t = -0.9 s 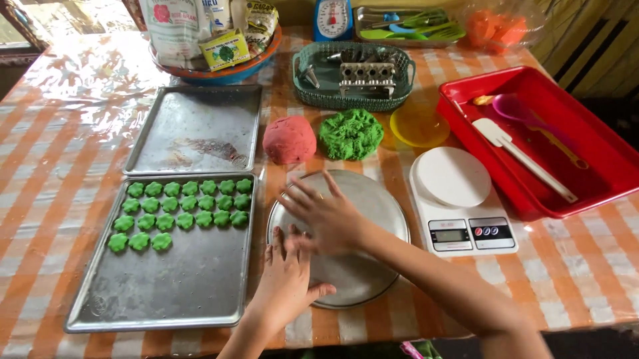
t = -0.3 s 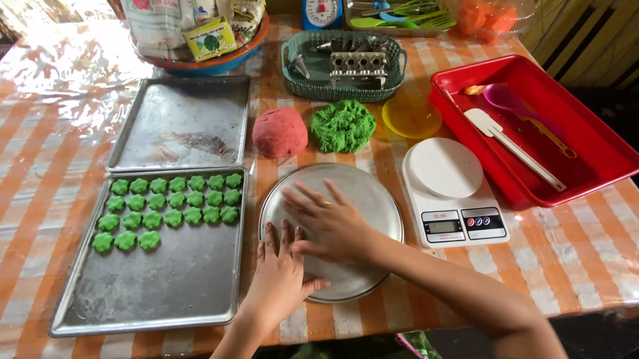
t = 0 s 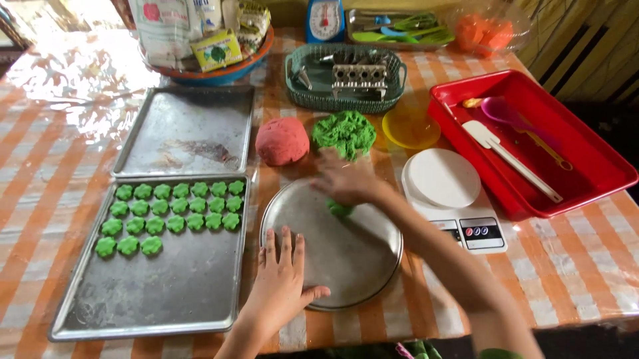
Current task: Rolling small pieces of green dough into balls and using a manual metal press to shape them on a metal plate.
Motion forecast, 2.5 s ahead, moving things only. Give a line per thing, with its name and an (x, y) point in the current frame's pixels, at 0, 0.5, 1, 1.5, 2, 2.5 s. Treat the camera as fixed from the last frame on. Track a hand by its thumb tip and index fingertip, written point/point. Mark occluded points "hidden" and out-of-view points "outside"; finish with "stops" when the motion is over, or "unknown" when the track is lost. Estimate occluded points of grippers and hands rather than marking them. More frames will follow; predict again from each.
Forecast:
small green dough ball: (339, 207) (334, 219) (335, 214) stops
metal rolling pin: hidden hidden hidden hidden (503, 118) (341, 189)
left hand: (330, 292)/(299, 237) (331, 290)/(299, 237) (331, 292)/(299, 236) (329, 289)/(297, 233) (328, 276)/(301, 228) (320, 250)/(309, 197)
right hand: (307, 180)/(311, 160) (304, 191)/(299, 177) (339, 172)/(324, 164) (503, 167)/(490, 166) (511, 139)/(518, 137) (364, 205)/(374, 197)

